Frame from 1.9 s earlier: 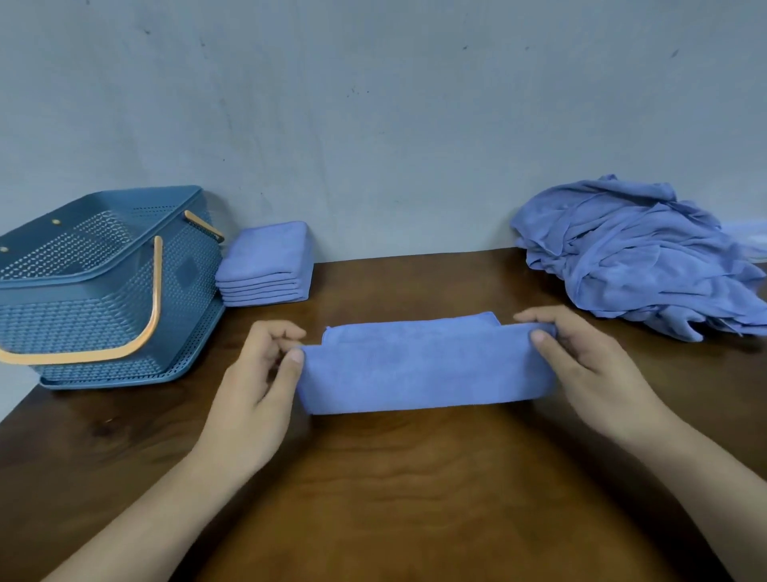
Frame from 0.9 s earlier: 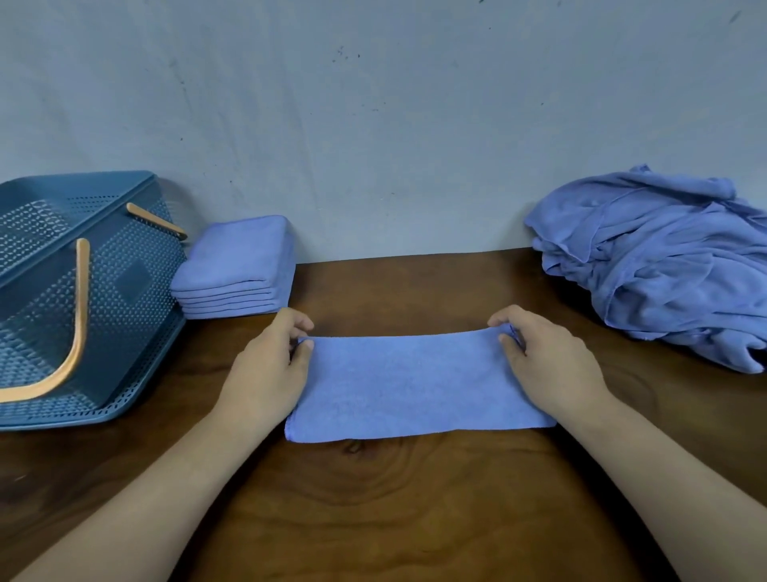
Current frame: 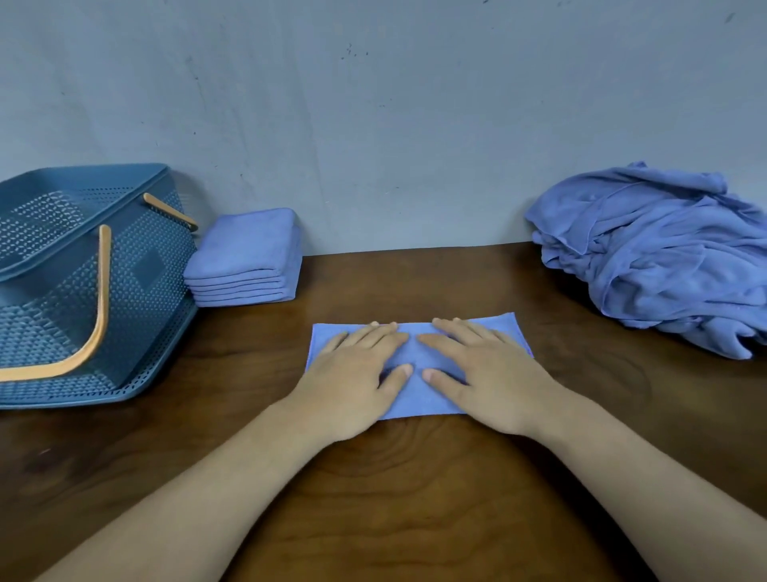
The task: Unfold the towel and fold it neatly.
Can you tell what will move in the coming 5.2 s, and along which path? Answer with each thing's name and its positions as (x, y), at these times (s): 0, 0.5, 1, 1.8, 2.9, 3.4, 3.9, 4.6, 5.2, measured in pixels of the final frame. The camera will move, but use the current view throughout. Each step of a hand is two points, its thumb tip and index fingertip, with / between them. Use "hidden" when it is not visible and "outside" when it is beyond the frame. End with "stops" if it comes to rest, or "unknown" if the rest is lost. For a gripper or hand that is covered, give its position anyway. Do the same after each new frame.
blue towel: (417, 368) (422, 366) (419, 356) (418, 365) (428, 382) (440, 377) (416, 381) (351, 395) (364, 390)
left hand: (408, 361)/(408, 329) (404, 370)/(397, 321) (408, 376)/(409, 330) (414, 376)/(397, 324) (426, 396)/(427, 341) (447, 384)/(433, 336) (323, 386)/(335, 370) (287, 364)/(301, 342) (304, 361)/(331, 350)
right hand: (428, 367)/(421, 331) (456, 370)/(454, 317) (435, 374)/(422, 329) (450, 384)/(442, 329) (512, 378)/(502, 349) (517, 360)/(493, 310) (482, 340)/(440, 272) (344, 378)/(310, 308) (402, 323)/(373, 302)

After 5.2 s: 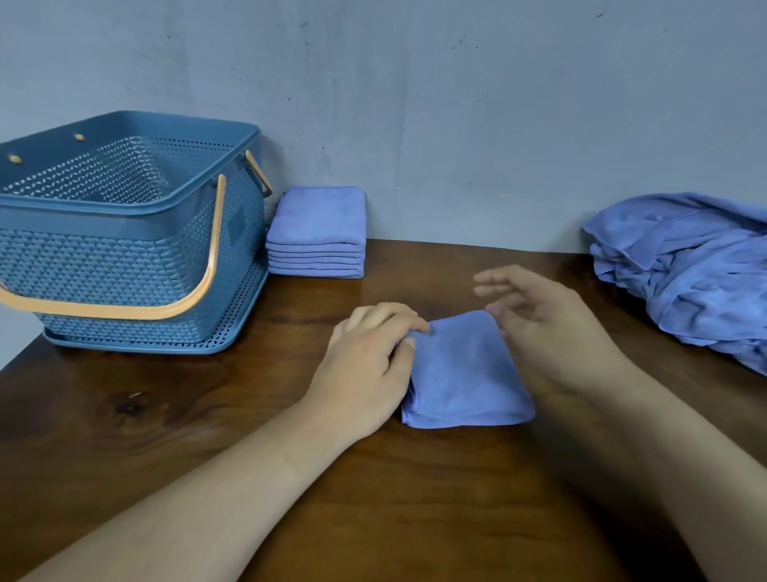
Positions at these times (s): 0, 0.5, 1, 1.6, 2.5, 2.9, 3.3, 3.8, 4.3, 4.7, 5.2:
blue towel: (465, 370) (454, 372) (451, 373) (450, 372) (497, 385) (480, 359) (492, 359) (394, 288) (324, 182) (321, 204) (317, 198)
left hand: (405, 336)/(431, 328) (440, 383)/(427, 323) (461, 325)/(436, 314) (467, 355)/(439, 332) (519, 322)/(496, 329) (462, 291)/(445, 303) (449, 304)/(441, 311) (335, 239)/(340, 248) (291, 210)/(279, 192) (282, 229)/(270, 216) (283, 230)/(276, 219)
right hand: (500, 311)/(477, 286) (476, 396)/(461, 334) (476, 393)/(462, 335) (482, 391)/(470, 331) (530, 342)/(531, 297) (523, 349)/(510, 318) (532, 327)/(523, 311) (434, 264)/(450, 218) (324, 148)/(323, 138) (313, 175)/(310, 167) (336, 208)/(334, 182)

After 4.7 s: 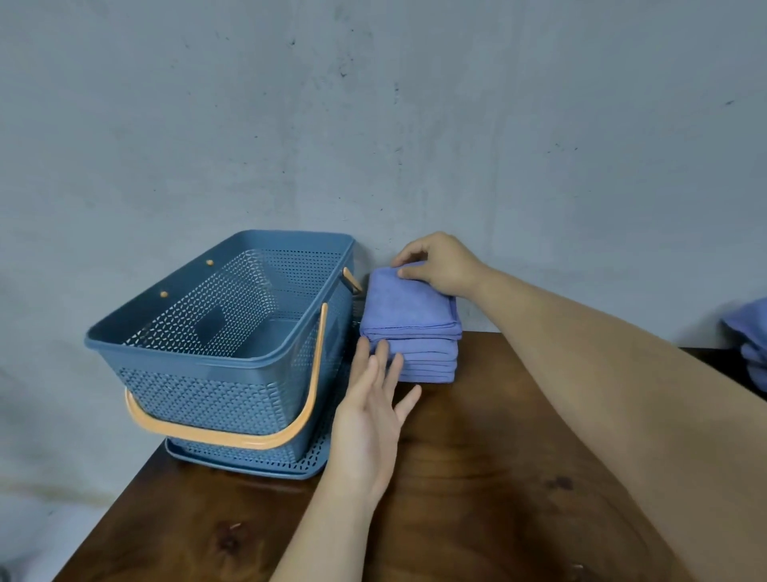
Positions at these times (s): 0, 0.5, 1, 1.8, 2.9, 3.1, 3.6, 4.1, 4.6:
blue towel with lettering: hidden hidden hidden outside (739, 429) (734, 426) (687, 527) outside outside
left hand: (379, 354)/(364, 331) (381, 357)/(370, 333) (409, 380)/(408, 351) (724, 501)/(733, 476) (577, 415)/(581, 403) (649, 466)/(634, 427) (640, 461)/(630, 442) (654, 458)/(607, 490) (671, 547)/(644, 512)
right hand: (402, 275)/(399, 268) (429, 319)/(425, 288) (444, 341)/(442, 309) outside (733, 415)/(707, 396) (727, 445)/(709, 411) (714, 494)/(702, 511) (715, 468)/(752, 505) (730, 454)/(710, 434)

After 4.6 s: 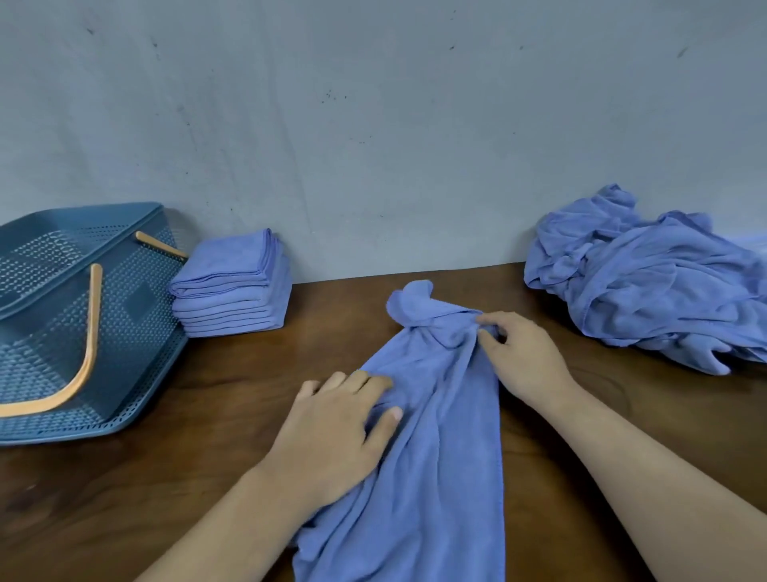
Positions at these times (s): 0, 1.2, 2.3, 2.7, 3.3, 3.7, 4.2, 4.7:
blue towel with lettering: (425, 450) (412, 410) (403, 404) (401, 406) (402, 407) (400, 411) (403, 445) (399, 481)
left hand: (397, 404)/(396, 388) (361, 295)/(357, 302) (340, 303)/(334, 290) (317, 309)/(315, 295) (339, 309)/(342, 294) (329, 305)/(333, 306) (312, 463)/(309, 438) (266, 543)/(268, 517)
right hand: (480, 335)/(473, 324) (458, 279)/(462, 293) (445, 284)/(446, 280) (447, 295)/(446, 288) (444, 295)/(442, 286) (457, 292)/(460, 288) (462, 415)/(465, 378) (497, 459)/(494, 447)

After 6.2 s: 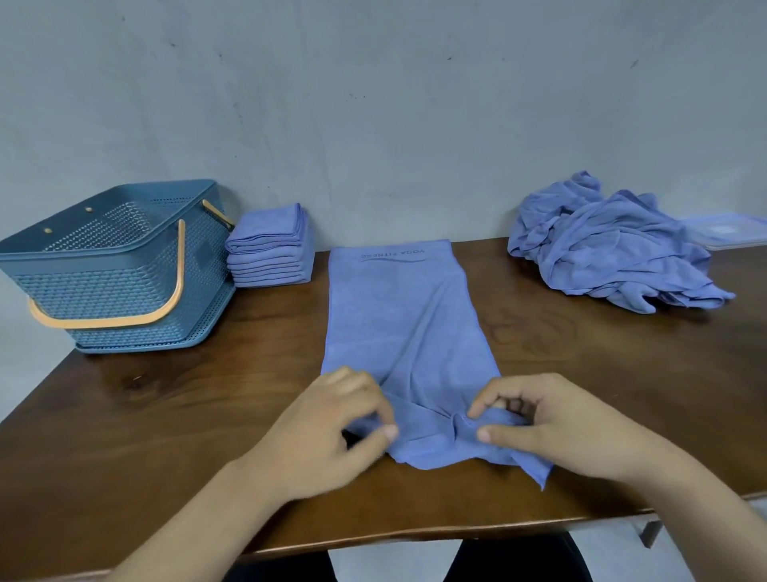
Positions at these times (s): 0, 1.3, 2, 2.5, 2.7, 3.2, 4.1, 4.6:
blue towel with lettering: (407, 366) (419, 372) (424, 376) (425, 377) (423, 374) (418, 364) (415, 358) (410, 346)
left hand: (397, 433)/(390, 427) (372, 373)/(379, 381) (351, 485)/(357, 450) (351, 516)/(363, 467) (345, 459)/(343, 464) (346, 410)/(349, 379) (316, 317)/(332, 319) (343, 304)/(347, 296)
right hand: (481, 430)/(471, 418) (481, 366)/(466, 345) (508, 472)/(503, 449) (514, 428)/(508, 436) (514, 378)/(513, 387) (507, 379)/(498, 357) (510, 307)/(479, 310) (453, 299)/(435, 292)

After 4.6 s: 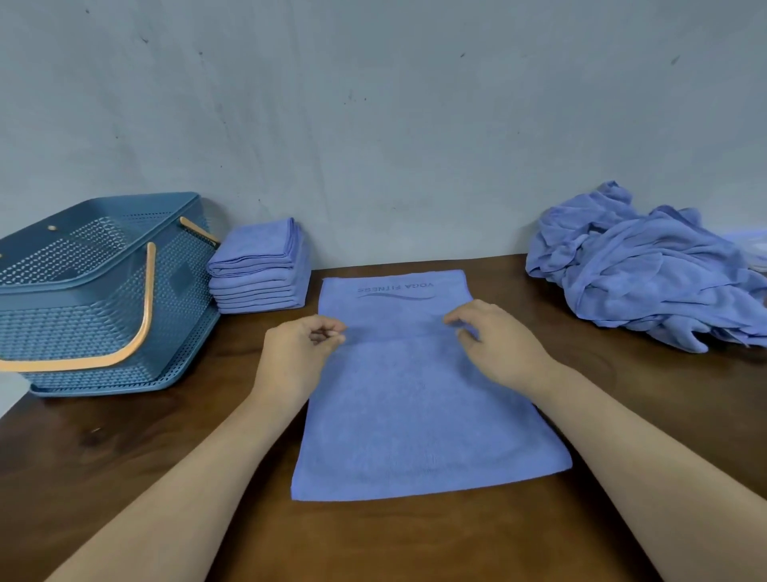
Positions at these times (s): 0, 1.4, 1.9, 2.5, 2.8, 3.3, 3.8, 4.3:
blue towel with lettering: (417, 390) (421, 438) (418, 439) (419, 446) (420, 449) (413, 434) (421, 447) (418, 436)
left hand: (339, 339)/(344, 331) (354, 336)/(342, 310) (337, 371)/(339, 377) (316, 408)/(306, 406) (327, 385)/(322, 379) (304, 328)/(323, 328) (331, 395)/(342, 381) (297, 344)/(314, 338)
right hand: (467, 333)/(447, 323) (454, 327)/(449, 306) (477, 368)/(472, 368) (499, 389)/(507, 380) (512, 383)/(520, 377) (493, 309)/(472, 313) (478, 366)/(464, 359) (506, 324)/(482, 319)

